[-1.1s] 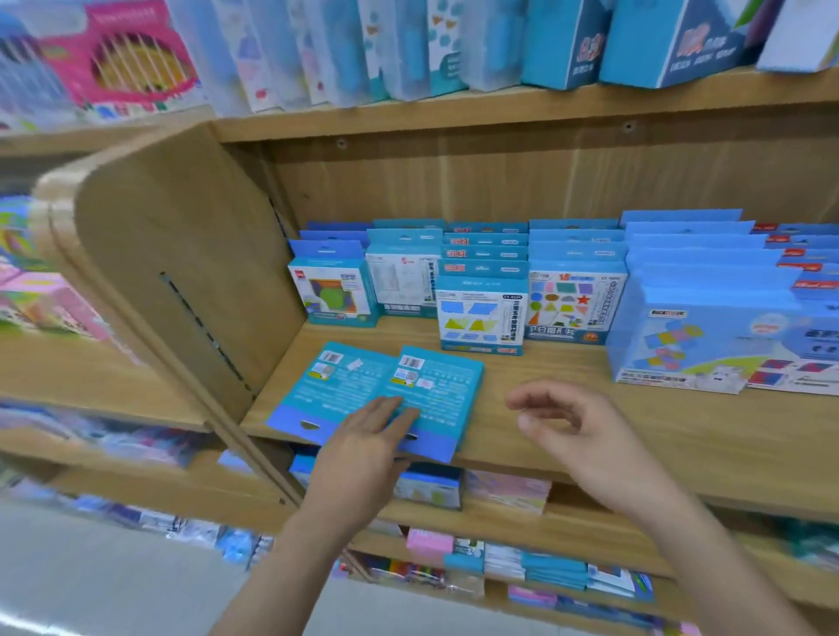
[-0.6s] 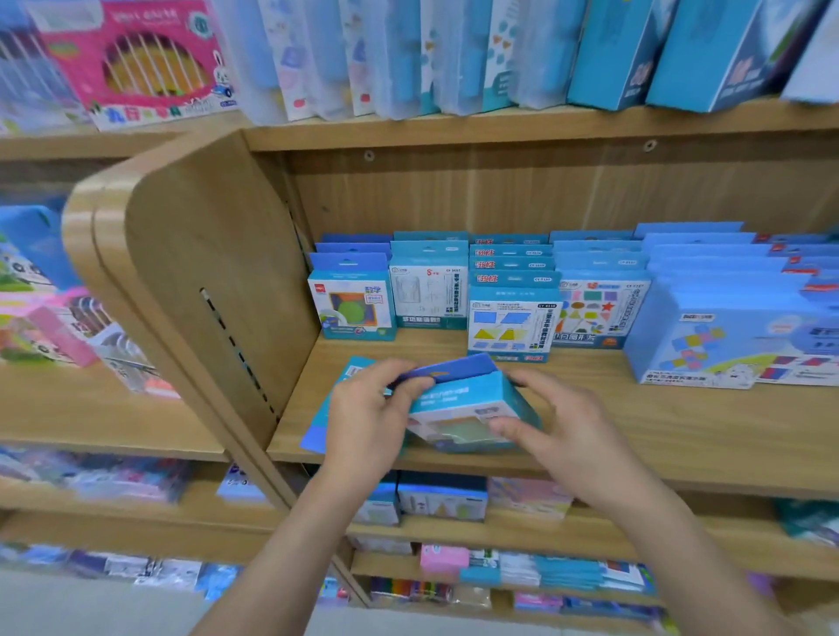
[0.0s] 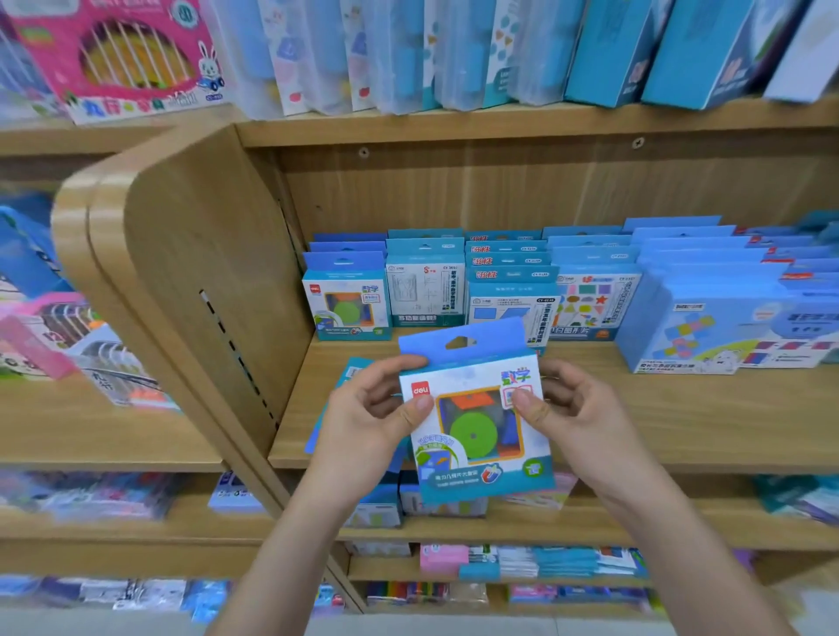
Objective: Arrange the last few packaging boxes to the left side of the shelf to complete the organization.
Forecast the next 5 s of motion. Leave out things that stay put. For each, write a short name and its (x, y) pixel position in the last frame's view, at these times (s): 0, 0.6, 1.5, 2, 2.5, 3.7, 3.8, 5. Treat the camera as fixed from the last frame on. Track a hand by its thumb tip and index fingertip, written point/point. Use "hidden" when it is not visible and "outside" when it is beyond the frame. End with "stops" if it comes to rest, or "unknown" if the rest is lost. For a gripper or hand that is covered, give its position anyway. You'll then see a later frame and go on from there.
teal box with purple hang tab: (475, 417) (461, 394) (350, 291) (358, 293) (356, 290) (348, 278) stops
teal box with purple hang tab: (341, 391) (386, 414) (409, 412) (409, 412) (409, 412) (416, 414) (415, 416) (514, 435)
left hand: (427, 398)/(424, 364) (390, 406)/(377, 365) (347, 317)/(323, 272) (355, 308)/(324, 295) (344, 308)/(326, 276) (426, 461)/(422, 412) (421, 486)/(422, 414) (483, 416)/(466, 376)
right hand: (510, 396)/(512, 370) (496, 391)/(500, 336) (360, 300)/(364, 266) (378, 295)/(377, 285) (377, 314)/(367, 282) (445, 389)/(429, 370) (455, 400)/(438, 373) (550, 415)/(539, 403)

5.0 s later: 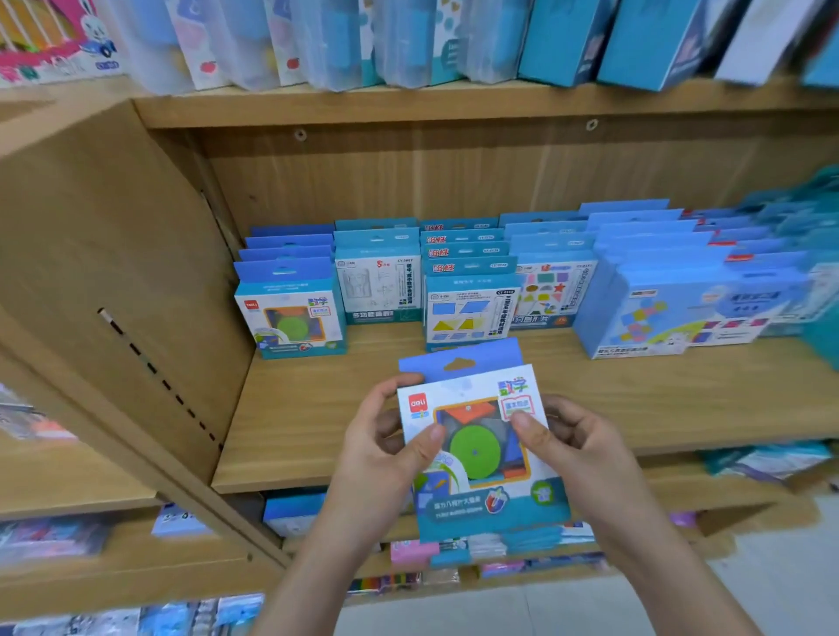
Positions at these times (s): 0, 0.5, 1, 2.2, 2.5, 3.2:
teal box with purple hang tab: (480, 446) (324, 381) (299, 347) (290, 324) (293, 320) (301, 321)
left hand: (446, 430)/(426, 384) (296, 392)/(288, 360) (271, 356)/(260, 327) (281, 334)/(256, 290) (268, 351)/(273, 302) (304, 367)/(295, 304)
right hand: (516, 423)/(504, 408) (432, 412)/(427, 374) (323, 326)/(328, 297) (316, 299)/(309, 292) (325, 310)/(329, 276) (388, 342)/(370, 293)

